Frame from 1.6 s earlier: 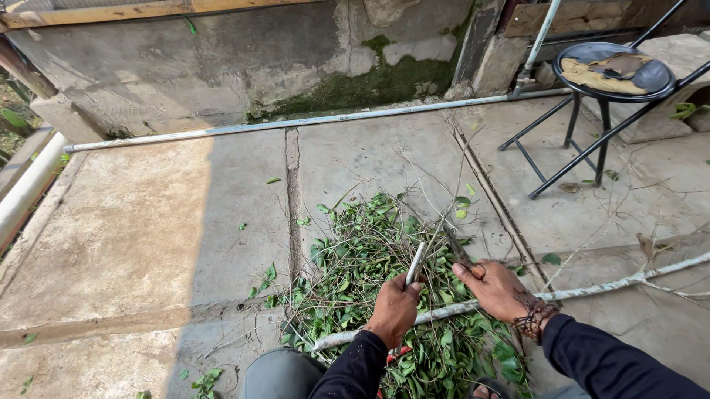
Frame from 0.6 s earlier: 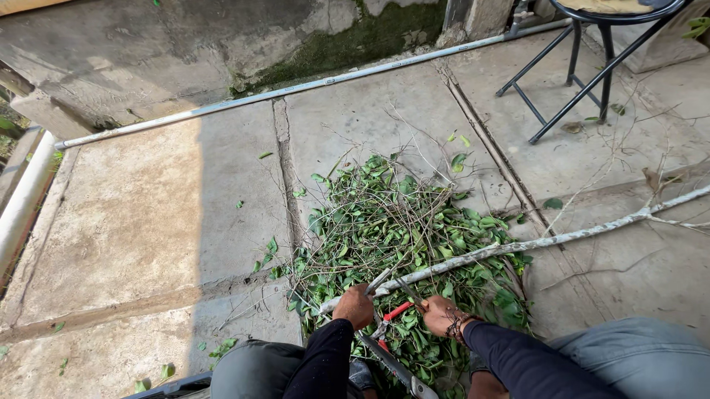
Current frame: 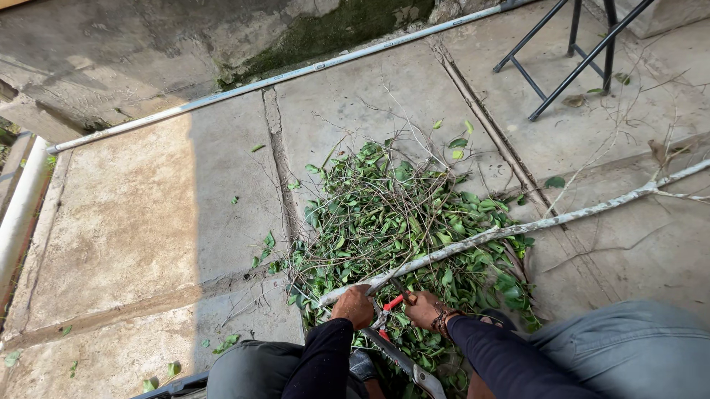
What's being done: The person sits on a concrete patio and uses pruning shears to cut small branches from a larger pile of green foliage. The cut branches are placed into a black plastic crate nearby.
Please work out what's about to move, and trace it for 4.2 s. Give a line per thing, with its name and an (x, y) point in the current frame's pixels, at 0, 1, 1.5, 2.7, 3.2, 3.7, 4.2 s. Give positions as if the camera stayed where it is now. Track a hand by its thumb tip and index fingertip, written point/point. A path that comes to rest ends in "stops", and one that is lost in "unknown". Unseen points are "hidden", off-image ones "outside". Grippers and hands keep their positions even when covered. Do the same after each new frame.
orange-handled pruning shears: (405, 294) (453, 211) (451, 178) (418, 286) (424, 274) (425, 278) (419, 287)
bundle of short cut sticks: (369, 290) (384, 248) (372, 240) (365, 275) (360, 294) (353, 292) (354, 295)
thin twig with yellow-green leaves: (440, 188) (441, 178) (440, 174) (431, 197) (447, 176) stops
left hand: (370, 297)/(368, 292) (395, 259)/(388, 264) (380, 250)/(382, 248) (362, 286)/(360, 290) stops
right hand: (408, 309)/(413, 311) (435, 220)/(435, 222) (432, 189)/(439, 189) (416, 286)/(429, 296) (436, 287)/(441, 275) (437, 294)/(445, 274) (421, 289)/(433, 291)

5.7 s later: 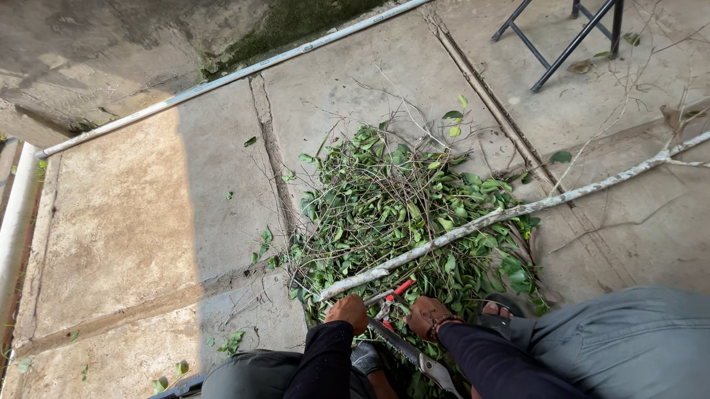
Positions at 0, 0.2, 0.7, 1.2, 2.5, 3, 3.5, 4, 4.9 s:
orange-handled pruning shears: (405, 309) (410, 313) (415, 242) (448, 213) (418, 252) (401, 255) (391, 249) (449, 178) (484, 161)
bundle of short cut sticks: (366, 301) (368, 299) (366, 244) (359, 240) (358, 253) (358, 260) (350, 251) (348, 234) (360, 215)
thin twig with yellow-green leaves: (444, 158) (444, 158) (444, 158) (444, 158) (444, 158) (444, 158) (444, 158) (449, 163) (473, 138)
left hand: (357, 317)/(355, 314) (359, 315)/(357, 313) (378, 250)/(375, 258) (373, 242)/(379, 245) (369, 259)/(374, 263) (372, 266)/(376, 270) (360, 258)/(361, 264) (372, 231)/(376, 240) (377, 218)/(389, 219)
right hand: (406, 320)/(418, 324) (415, 313)/(421, 314) (412, 243)/(421, 239) (443, 221)/(448, 219) (409, 258)/(434, 277) (398, 261)/(410, 272) (386, 258)/(401, 264) (441, 186)/(442, 189) (457, 175)/(460, 179)

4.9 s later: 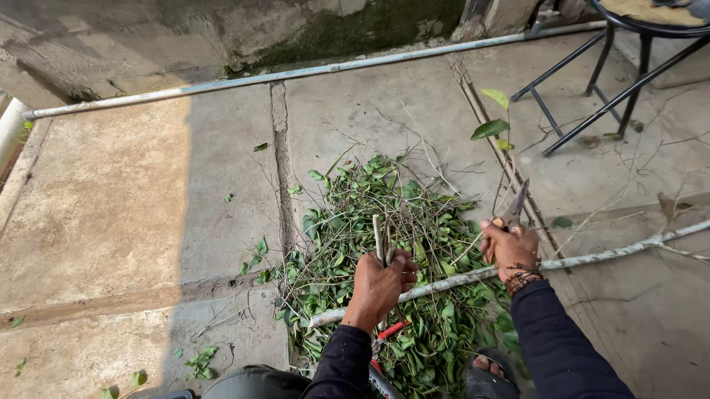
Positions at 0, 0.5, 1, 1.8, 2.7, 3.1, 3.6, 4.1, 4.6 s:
orange-handled pruning shears: (513, 216) (427, 270) (419, 278) (424, 279) (420, 294) (414, 302) (426, 294) (422, 299) (444, 283)
bundle of short cut sticks: (384, 249) (385, 271) (381, 276) (368, 274) (360, 273) (364, 272) (371, 278) (380, 288) (353, 269)
thin twig with yellow-green leaves: (498, 188) (459, 228) (393, 235) (425, 231) (422, 234) (435, 243) hidden hidden hidden
left hand: (402, 256)/(412, 259) (404, 283)/(407, 291) (399, 279)/(401, 293) (389, 278)/(393, 283) (381, 275)/(385, 279) (385, 280)/(388, 287) (376, 286)/(364, 290) (375, 301)/(368, 300) (376, 275)/(371, 285)
right hand: (483, 224)/(484, 229) (412, 286)/(418, 292) (401, 304)/(408, 300) (419, 291)/(426, 292) (417, 301)/(425, 304) (409, 303)/(426, 314) (422, 298)/(437, 314) (413, 305)/(428, 313) (442, 292)/(449, 293)

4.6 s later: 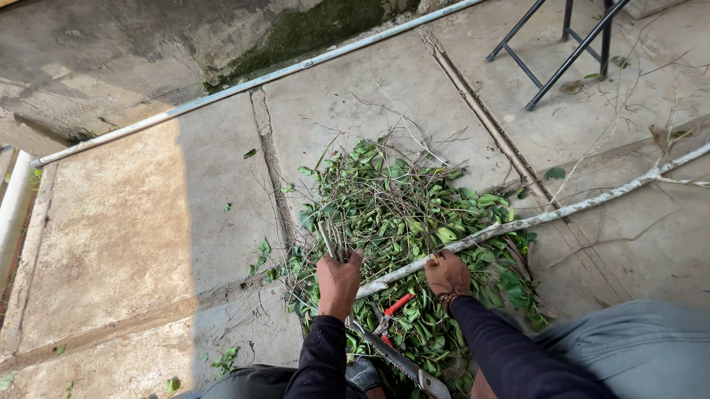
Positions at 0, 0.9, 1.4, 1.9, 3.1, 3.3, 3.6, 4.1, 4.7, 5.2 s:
orange-handled pruning shears: (432, 253) (450, 155) (452, 145) (473, 133) (405, 261) (410, 259) (403, 261) (411, 257) (415, 274) (407, 280)
bundle of short cut sticks: (336, 250) (328, 239) (323, 245) (330, 231) (329, 255) (338, 257) (355, 260) (359, 263) (368, 276) (366, 280)
thin whitish curved twig: (414, 135) (396, 126) (406, 115) (419, 98) (305, 224) (320, 210) (340, 199) hidden hidden hidden
left hand: (358, 253)/(355, 264) (347, 228)/(357, 233) (341, 234)/(350, 238) (352, 221)/(363, 222) (352, 249)/(361, 249) (361, 255)/(370, 255) (376, 262)/(385, 267) (369, 275)/(369, 280) (369, 289)/(361, 291) (364, 291)/(358, 293)
right hand: (430, 261)/(438, 261) (447, 164)/(453, 162) (451, 151)/(456, 151) (452, 145)/(456, 144) (398, 268)/(412, 271) (402, 266)/(414, 262) (401, 264)/(408, 259) (406, 263)/(427, 279) (408, 275)/(422, 285) (401, 293)/(417, 299)

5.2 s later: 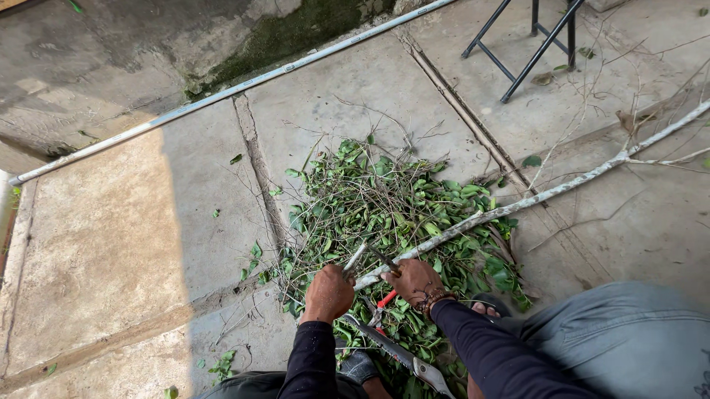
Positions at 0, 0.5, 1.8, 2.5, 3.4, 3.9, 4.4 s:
orange-handled pruning shears: (390, 266) (388, 268) (399, 218) (401, 212) (418, 263) (425, 259) (424, 197)
bundle of short cut sticks: (351, 267) (300, 246) (291, 198) (282, 200) outside outside outside
left hand: (349, 277)/(344, 281) (328, 243)/(328, 257) (317, 196)/(321, 212) (308, 196)/(312, 205) (149, 395)/(149, 398) outside outside
right hand: (385, 279)/(401, 283) (385, 284)/(396, 285) (395, 228)/(398, 213) (391, 234)/(403, 206) (409, 269)/(427, 272) (411, 266)/(431, 271) (427, 202)/(445, 208)

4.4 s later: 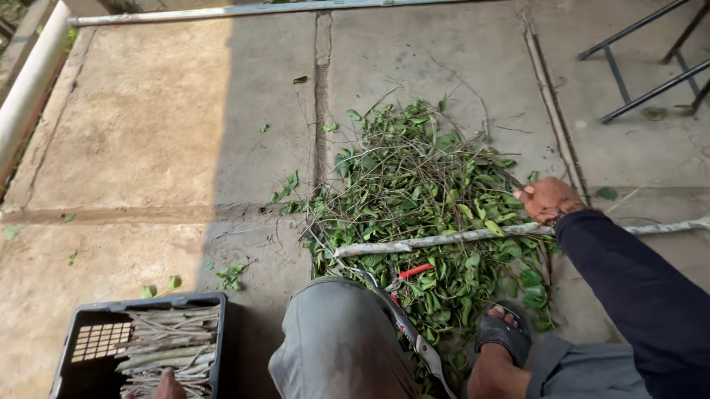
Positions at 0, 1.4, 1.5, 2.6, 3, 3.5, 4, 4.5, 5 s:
orange-handled pruning shears: (519, 187) (655, 234) (653, 234) (662, 182) (559, 226) (545, 247) (680, 288) (681, 254) (674, 278)
long pale branching twig: (690, 186) (690, 186) (690, 186) outside (638, 183) (585, 213) (495, 177) (466, 176) (474, 171)
thin brown bent twig: (669, 283) (669, 283) (669, 283) (669, 283) (669, 283) (669, 283) (669, 283) (669, 283) (689, 291)
left hand: (174, 330)/(165, 337) (473, 255)/(463, 232) (470, 257)/(460, 233) (421, 249)/(409, 239) (468, 239)/(457, 228) (494, 247)/(495, 251) (419, 218)/(424, 217) (398, 223)/(402, 221) (408, 218)/(410, 218)
right hand: (521, 195)/(536, 208) (674, 250)/(674, 244) (673, 242)/(673, 245) (643, 188)/(648, 187) (544, 230)/(542, 227) (542, 257)/(538, 260) (680, 294)/(682, 306) (701, 266)/outside (666, 273)/(669, 288)

